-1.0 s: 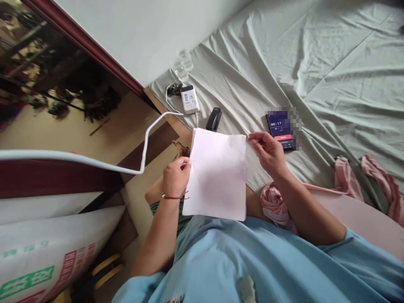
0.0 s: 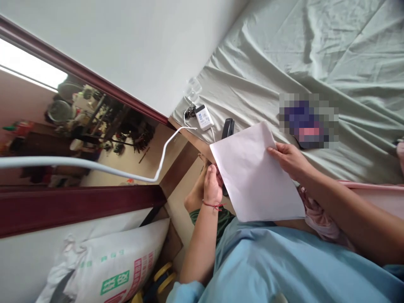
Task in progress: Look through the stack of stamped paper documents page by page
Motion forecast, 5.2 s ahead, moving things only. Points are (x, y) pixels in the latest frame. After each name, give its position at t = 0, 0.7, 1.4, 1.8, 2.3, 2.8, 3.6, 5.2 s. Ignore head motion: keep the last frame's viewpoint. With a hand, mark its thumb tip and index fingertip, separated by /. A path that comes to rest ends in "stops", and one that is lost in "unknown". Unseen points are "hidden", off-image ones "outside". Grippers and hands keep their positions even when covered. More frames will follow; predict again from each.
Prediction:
stack of stamped paper documents: (256, 173) (257, 176) (258, 178) (256, 176) (257, 175) (260, 175) (258, 163) (259, 171)
left hand: (215, 164)/(220, 164) (222, 159)/(222, 165) (222, 155)/(224, 159) (221, 152)/(223, 157) (218, 149)/(220, 137) (218, 152)/(228, 139) unknown
right hand: (263, 151)/(262, 152) (269, 144)/(270, 153) (273, 148)/(273, 157) (273, 146)/(273, 156) (275, 146)/(272, 155) (275, 146)/(276, 155) (278, 139)/(282, 149) (272, 143)/(273, 153)

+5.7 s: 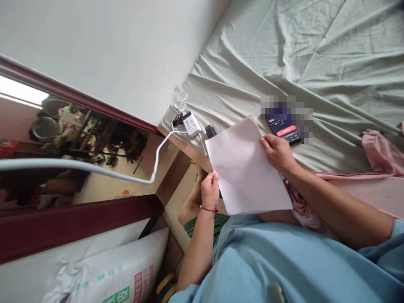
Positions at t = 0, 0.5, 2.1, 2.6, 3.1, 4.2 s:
stack of stamped paper documents: (247, 167) (249, 162) (232, 171) (241, 167) (247, 165) (245, 165)
right hand: (260, 139)/(263, 148) (266, 138)/(264, 140) (244, 196)/(236, 198) (267, 140)/(267, 139) (265, 144)/(266, 148) (267, 143)/(263, 143)

